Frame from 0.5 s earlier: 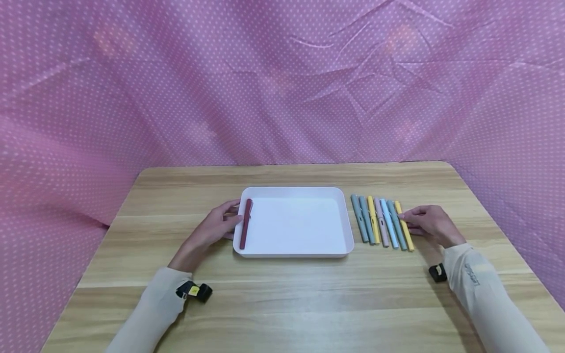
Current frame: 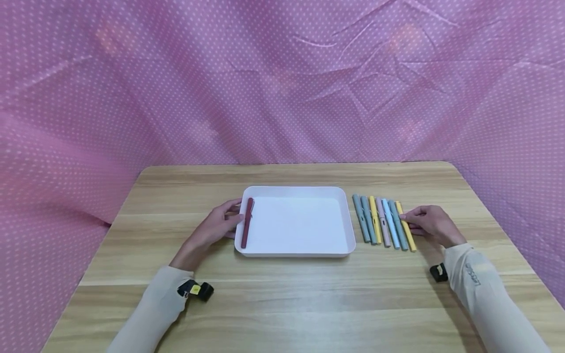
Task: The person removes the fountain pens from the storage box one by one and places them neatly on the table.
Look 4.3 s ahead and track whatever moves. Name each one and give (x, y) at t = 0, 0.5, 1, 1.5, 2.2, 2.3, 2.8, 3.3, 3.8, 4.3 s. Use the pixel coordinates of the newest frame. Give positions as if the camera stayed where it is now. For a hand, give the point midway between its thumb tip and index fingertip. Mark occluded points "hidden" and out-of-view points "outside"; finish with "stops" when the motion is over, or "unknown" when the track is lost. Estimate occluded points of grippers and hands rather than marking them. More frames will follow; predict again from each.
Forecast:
right hand: (396, 219) (398, 219) (403, 219) (412, 215) (378, 197) (370, 196) (340, 186) (302, 185) (278, 188) (258, 202)

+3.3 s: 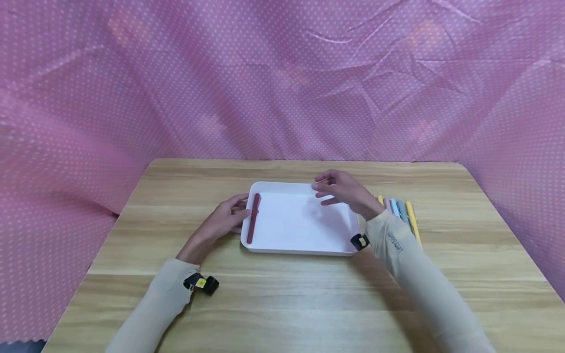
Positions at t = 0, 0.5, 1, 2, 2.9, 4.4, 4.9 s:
dark red fountain pen: (253, 218) (253, 218) (253, 218) (253, 219) (262, 219) (270, 206) (286, 189)
right hand: (311, 183) (285, 186) (265, 200) (255, 210) (258, 210) (263, 202) (279, 184)

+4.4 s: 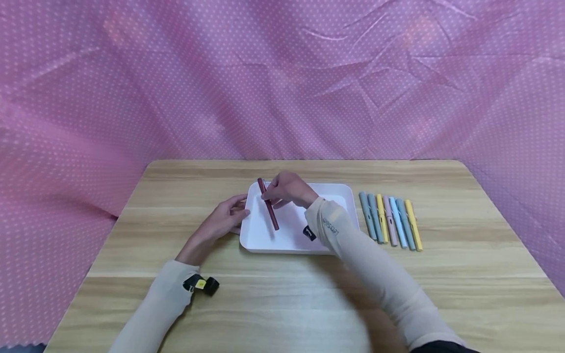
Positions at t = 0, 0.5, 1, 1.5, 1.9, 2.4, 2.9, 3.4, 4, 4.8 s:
dark red fountain pen: (268, 204) (284, 186) (322, 179) (356, 179) (382, 186) (408, 197) (420, 212) (425, 221) (421, 224) (420, 226)
right hand: (261, 199) (276, 181) (316, 171) (350, 171) (376, 176) (402, 187) (415, 203) (418, 214) (414, 218) (415, 220)

